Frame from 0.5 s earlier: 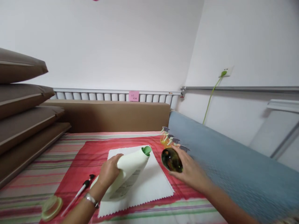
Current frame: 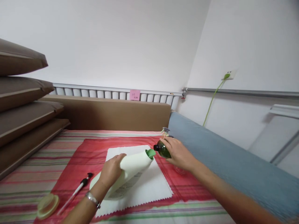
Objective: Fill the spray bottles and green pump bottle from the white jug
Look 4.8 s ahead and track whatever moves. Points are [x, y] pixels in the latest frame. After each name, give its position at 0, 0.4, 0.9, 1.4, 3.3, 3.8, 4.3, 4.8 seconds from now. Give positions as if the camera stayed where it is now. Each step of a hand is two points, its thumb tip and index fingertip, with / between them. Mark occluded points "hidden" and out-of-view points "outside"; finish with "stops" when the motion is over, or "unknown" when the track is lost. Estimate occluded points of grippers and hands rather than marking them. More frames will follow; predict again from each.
white detergent jug: [127, 173] [128, 172] [128, 172] [127, 172] [119, 165] [120, 163] stops
dark green bottle: [164, 149] [161, 148] [159, 145] [156, 146] [159, 199] [145, 214] outside outside
black pump head with tube: [84, 182] [84, 182] [84, 182] [84, 182] [84, 182] [82, 175] [79, 168] [93, 171]
left hand: [116, 168]/[125, 156] [116, 167]/[125, 156] [116, 166]/[125, 156] [116, 167]/[125, 156] [108, 166]/[109, 156] [91, 174]/[89, 169] [84, 167]/[83, 169] [94, 174]/[93, 167]
right hand: [167, 155]/[160, 140] [167, 151]/[156, 143] [165, 148]/[153, 143] [161, 148]/[151, 143] [157, 205]/[161, 183] unknown

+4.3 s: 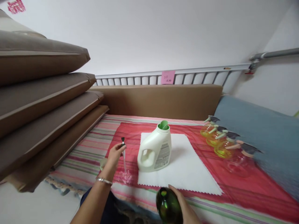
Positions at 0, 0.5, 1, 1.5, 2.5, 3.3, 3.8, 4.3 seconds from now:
dark green bottle: [169, 207] [155, 199] [159, 188] [159, 189] [157, 188] [158, 187] [156, 186] [156, 189]
black pump head with tube: [123, 145] [140, 150] [151, 166] [155, 168] [150, 168] [151, 167] [151, 167] [150, 170]
left hand: [127, 145]/[125, 146] [142, 153]/[138, 146] [153, 172]/[152, 160] [158, 175]/[159, 166] [155, 176]/[147, 151] [152, 173]/[143, 148] [156, 178]/[148, 149] [156, 182]/[146, 149]
right hand: [169, 223]/[165, 185] [155, 220]/[155, 179] [159, 207]/[161, 168] [157, 209]/[160, 168] [155, 206]/[160, 168] [156, 203]/[161, 167] [155, 203]/[160, 167] [155, 209]/[159, 169]

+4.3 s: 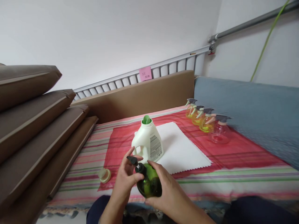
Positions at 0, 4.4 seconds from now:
dark green bottle: [149, 181] [109, 143]
black pump head with tube: [137, 166] [106, 134]
pink spray bottle: [221, 133] [162, 201]
gray and pink spray head: [222, 119] [161, 163]
left hand: [142, 175]/[133, 147] [167, 187]/[168, 164]
right hand: [151, 200]/[149, 162] [168, 205]/[162, 169]

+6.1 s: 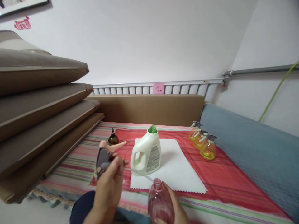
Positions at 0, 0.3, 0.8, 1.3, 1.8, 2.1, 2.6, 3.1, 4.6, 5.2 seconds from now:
white detergent jug: [147, 153] [147, 153] [149, 152] [150, 152] [157, 158] [158, 159] [156, 158] [155, 158] [147, 149] [148, 147]
pink spray bottle: [160, 205] [166, 200] [177, 190] [188, 180] [202, 142] [199, 139] [195, 137] [194, 133] hidden hidden
gray and pink spray head: [105, 158] [122, 150] [128, 149] [133, 147] [142, 146] [144, 146] [144, 146] [143, 146] [127, 141] [123, 141]
left hand: [119, 157]/[111, 148] [129, 150]/[128, 144] unknown

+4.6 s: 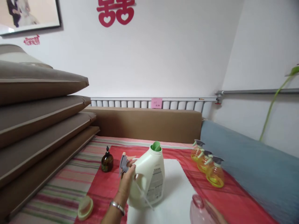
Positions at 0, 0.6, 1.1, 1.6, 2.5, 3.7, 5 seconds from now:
gray and pink spray head: [124, 164] [119, 164] [94, 172] [137, 194] [144, 194] [142, 190] [148, 195]
left hand: [134, 164]/[133, 158] [127, 165]/[129, 160] [109, 173]/[113, 162] [150, 202]/[147, 178] [150, 207]/[151, 196] [141, 193]/[144, 183] [151, 210]/[154, 203]

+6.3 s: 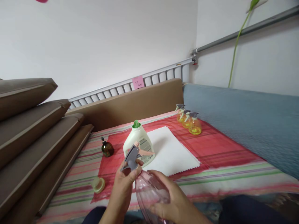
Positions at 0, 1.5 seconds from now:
pink spray bottle: [152, 196] [147, 185]
gray and pink spray head: [133, 157] [116, 157]
left hand: [139, 168]/[139, 164] [123, 161]/[124, 155]
right hand: [154, 207]/[147, 173] [160, 177]/[146, 172]

